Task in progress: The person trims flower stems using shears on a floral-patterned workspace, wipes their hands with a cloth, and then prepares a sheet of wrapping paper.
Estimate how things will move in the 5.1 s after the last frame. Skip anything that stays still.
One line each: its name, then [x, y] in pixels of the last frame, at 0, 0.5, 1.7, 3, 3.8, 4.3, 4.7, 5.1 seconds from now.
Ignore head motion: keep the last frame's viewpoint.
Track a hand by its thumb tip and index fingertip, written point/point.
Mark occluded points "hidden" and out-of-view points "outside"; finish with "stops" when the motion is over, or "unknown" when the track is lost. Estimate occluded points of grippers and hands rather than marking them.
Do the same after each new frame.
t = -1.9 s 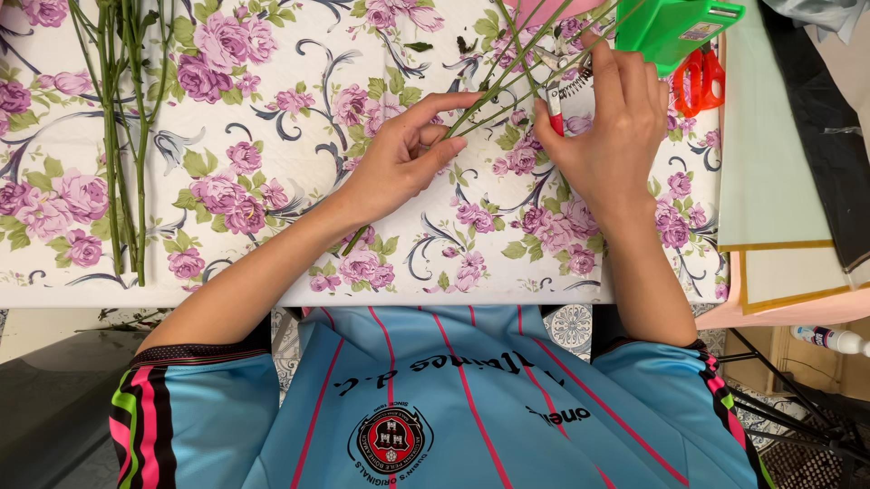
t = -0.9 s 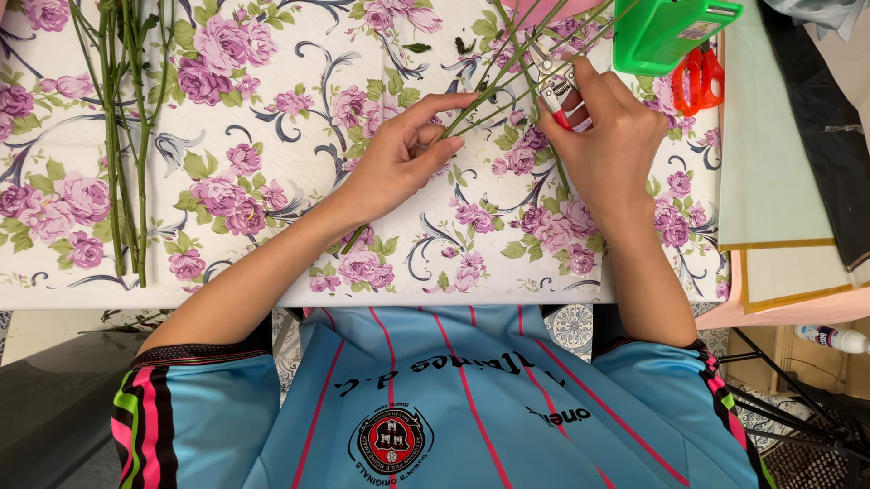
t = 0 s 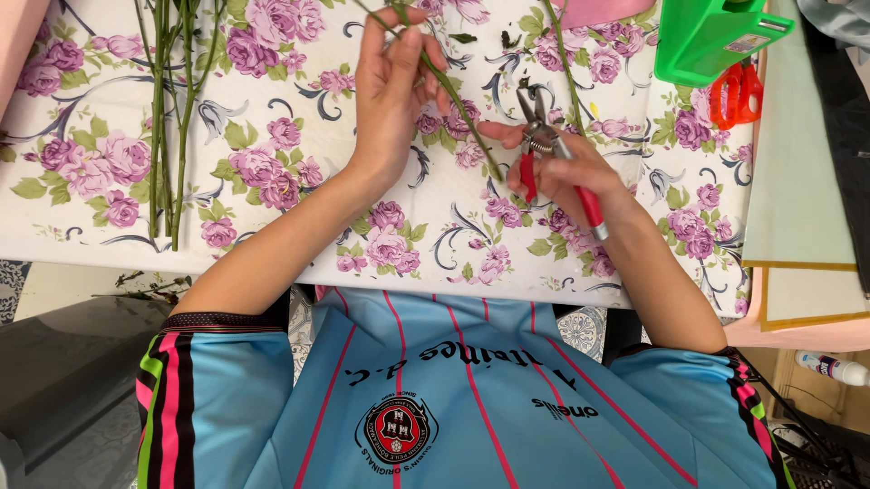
red-handled pruning shears: [546, 144] [566, 136] [558, 140] [548, 144] [548, 144] [547, 144] [552, 140] [555, 140]
dark red flower stem: [415, 48] [403, 34] [306, 40] [299, 44] [299, 42] [299, 42] [297, 47] [301, 79]
left hand: [414, 35]/[425, 12] [407, 31]/[416, 17] [448, 53]/[456, 53] [433, 51]/[444, 58] [432, 50]/[441, 58] [430, 51]/[441, 56] [430, 51]/[440, 54] [456, 68]/[467, 63]
right hand: [545, 172]/[503, 142] [600, 150]/[513, 131] [558, 154]/[524, 133] [541, 150]/[523, 149] [541, 152]/[524, 150] [539, 154]/[523, 152] [552, 148]/[522, 139] [550, 149]/[526, 128]

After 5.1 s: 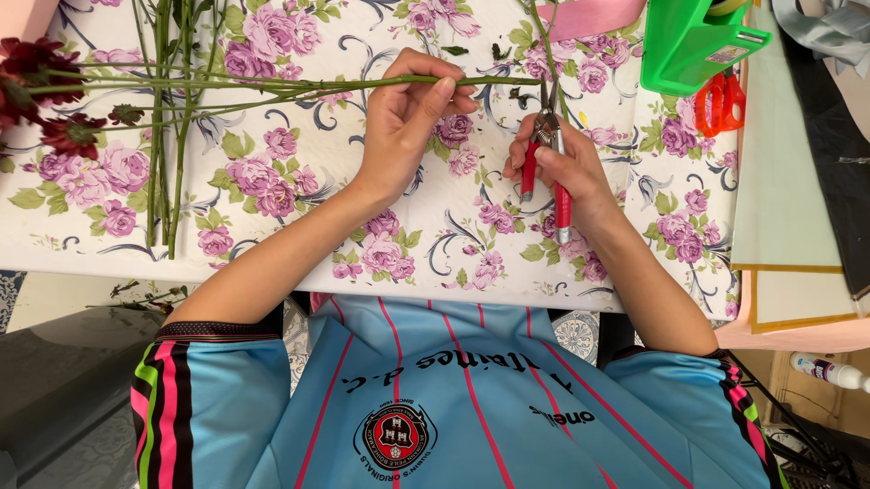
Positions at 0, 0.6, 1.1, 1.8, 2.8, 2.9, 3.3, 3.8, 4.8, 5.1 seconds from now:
dark red flower stem: [299, 88] [300, 91] [303, 106] [308, 80] [308, 87] [307, 86] [303, 88] [335, 46] [131, 89] [147, 85]
left hand: [449, 77]/[459, 72] [453, 79]/[462, 71] [456, 86]/[464, 79] [446, 73]/[456, 68] [453, 79]/[462, 73] [453, 80]/[461, 74] [451, 78]/[460, 72] [435, 75]/[450, 80] [154, 121]/[148, 133] [167, 116]/[155, 124]
right hand: [541, 155]/[518, 135] [525, 147]/[519, 139] [518, 149]/[522, 142] [558, 150]/[519, 145] [554, 146]/[522, 147] [550, 147]/[522, 148] [535, 148]/[519, 148] [557, 142]/[513, 141] [558, 132]/[513, 139] [557, 134]/[512, 142]

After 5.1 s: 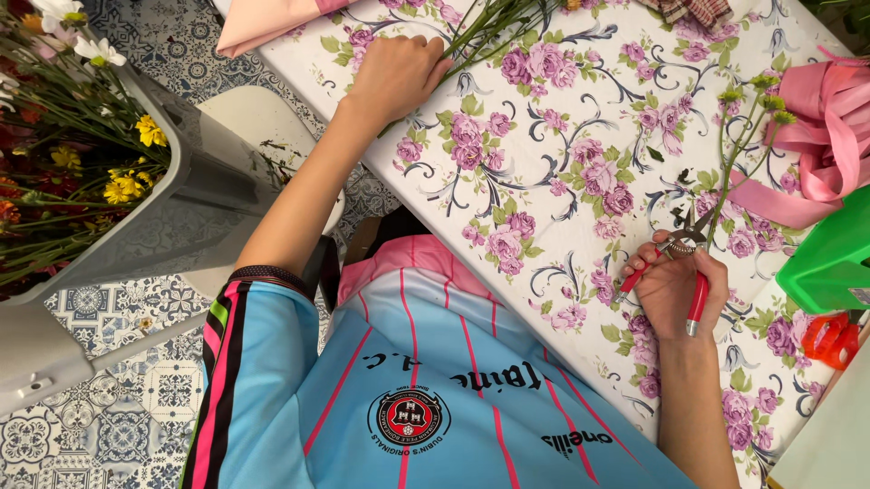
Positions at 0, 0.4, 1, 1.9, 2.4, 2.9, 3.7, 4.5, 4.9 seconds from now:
red-handled pruning shears: [678, 251] [680, 255] [673, 252] [797, 287] [784, 281] [731, 272] [705, 269] [677, 271] [674, 272]
dark red flower stem: [469, 34] [473, 28] [520, 42] stops
green button flower stem: [729, 170] [729, 170] [729, 170] [770, 215] [772, 184] [669, 94] [650, 70] stops
left hand: [444, 61]/[430, 60] [449, 70]/[427, 58] [531, 82]/[512, 68] [716, 275]/[712, 275] [701, 243]/[717, 258] [665, 182]/[659, 188] [670, 177]/[667, 188] [670, 188]/[663, 196] [666, 188]/[661, 196]
right hand: [705, 252]/[659, 239] [708, 253]/[661, 238] [705, 249]/[664, 234] [834, 281]/[779, 272] [808, 287]/[765, 273] [751, 295]/[699, 264] [721, 274]/[680, 264] [672, 278]/[655, 273] [666, 276]/[652, 273]

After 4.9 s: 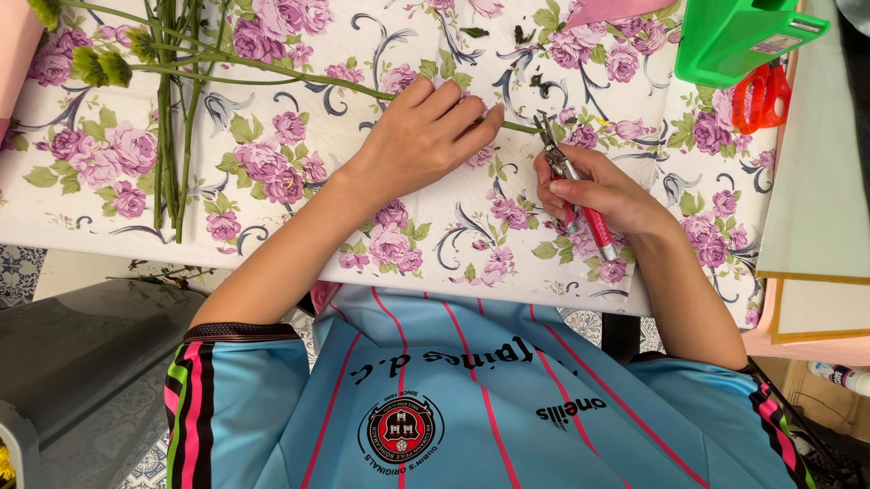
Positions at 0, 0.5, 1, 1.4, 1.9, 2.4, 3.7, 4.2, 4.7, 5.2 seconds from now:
red-handled pruning shears: [564, 174] [560, 174] [568, 165] [546, 178] [547, 176] [542, 173] [567, 162] [563, 154] stops
green button flower stem: [306, 77] [303, 78] [300, 78] [309, 84] [306, 86] [304, 89] [341, 44] [203, 53] [235, 81] [235, 81]
long branched flower stem: [189, 122] [189, 122] [189, 122] [189, 122] [189, 122] [189, 122] [189, 122] [189, 122] [98, 106] [145, 77]
left hand: [491, 107]/[494, 115] [490, 107]/[491, 114] [490, 106]/[490, 113] [497, 99]/[493, 109] [496, 101]/[487, 116] [498, 105]/[494, 112] [419, 139]/[415, 140] [226, 153]/[236, 148] [170, 80]/[148, 76] [197, 99]/[177, 87]
right hand: [557, 188]/[545, 185] [553, 185]/[548, 188] [560, 175]/[540, 177] [542, 185]/[524, 183] [540, 182]/[524, 178] [534, 178]/[521, 180] [578, 149]/[547, 154] [576, 141]/[546, 147] stops

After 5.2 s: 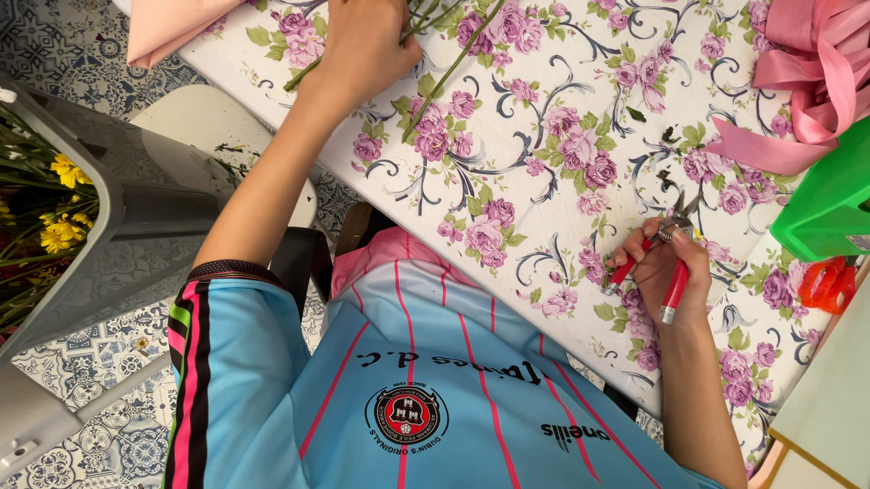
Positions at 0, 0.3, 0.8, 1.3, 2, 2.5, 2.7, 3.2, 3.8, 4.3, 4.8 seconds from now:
red-handled pruning shears: [669, 240] [621, 229] [466, 72] [500, 82] [491, 127] [536, 177] [626, 183] [770, 215] [773, 198] [678, 250] [684, 217]
orange flower stem: hidden hidden [449, 30] [479, 51] [464, 95] [495, 145] [545, 157] [652, 163] [660, 180] [657, 170] [635, 177]
long branched flower stem: [424, 16] [417, 20] [410, 13] hidden hidden hidden hidden [431, 35] stops
long slender flower stem: hidden hidden [403, 10] hidden hidden hidden hidden [413, 38] stops
left hand: [402, 54]/[396, 38] [401, 45]/[399, 37] [425, 58]/[445, 49] [393, 21]/outside [437, 37]/[450, 14] outside [419, 6]/outside [510, 37]/outside [607, 184]/[614, 168] [622, 177]/[625, 159] [599, 181]/[603, 167]
right hand: [687, 235]/[653, 231] [621, 224]/[600, 224] [468, 47]/[444, 56] [497, 74]/[468, 69] [485, 130]/[454, 105] [550, 198]/[491, 171] [666, 198]/[574, 184] [809, 247]/[722, 216] [835, 227]/[744, 204] [629, 285]/[693, 229] [644, 235]/[722, 184]

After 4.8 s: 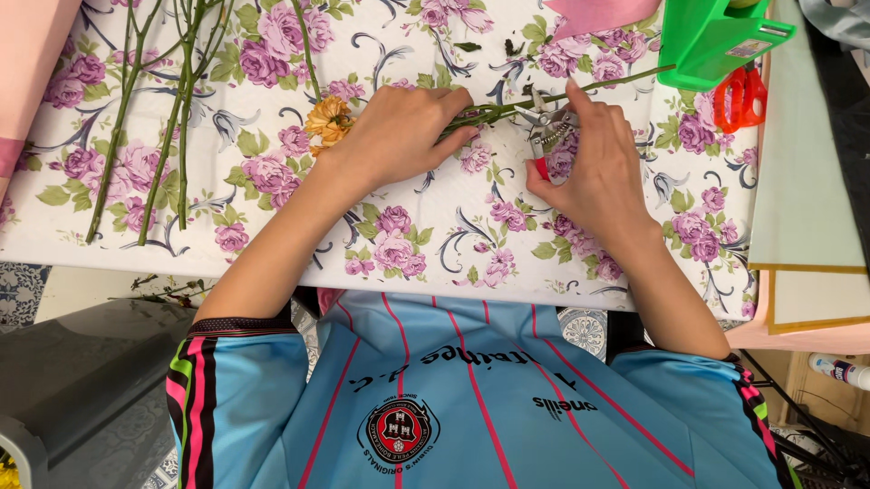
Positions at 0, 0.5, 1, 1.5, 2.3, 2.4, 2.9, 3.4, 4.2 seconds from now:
red-handled pruning shears: [549, 133] [539, 136] [531, 136] [532, 134] [530, 135] [531, 134] [536, 133] [567, 139] [545, 153]
left hand: [461, 135]/[458, 118] [459, 121]/[452, 129] [460, 118]/[442, 141] [463, 119]/[449, 140] [466, 116]/[458, 127] [465, 116]/[457, 124] [464, 113]/[458, 118] [465, 129]/[460, 114] [476, 87]/[469, 106]
right hand: [528, 167]/[562, 85] [524, 162]/[542, 98] [519, 164]/[533, 104] [521, 160]/[532, 103] [523, 155]/[530, 104] [524, 154]/[532, 102] [533, 150]/[539, 101] [543, 162]/[557, 100] [523, 174]/[532, 121]

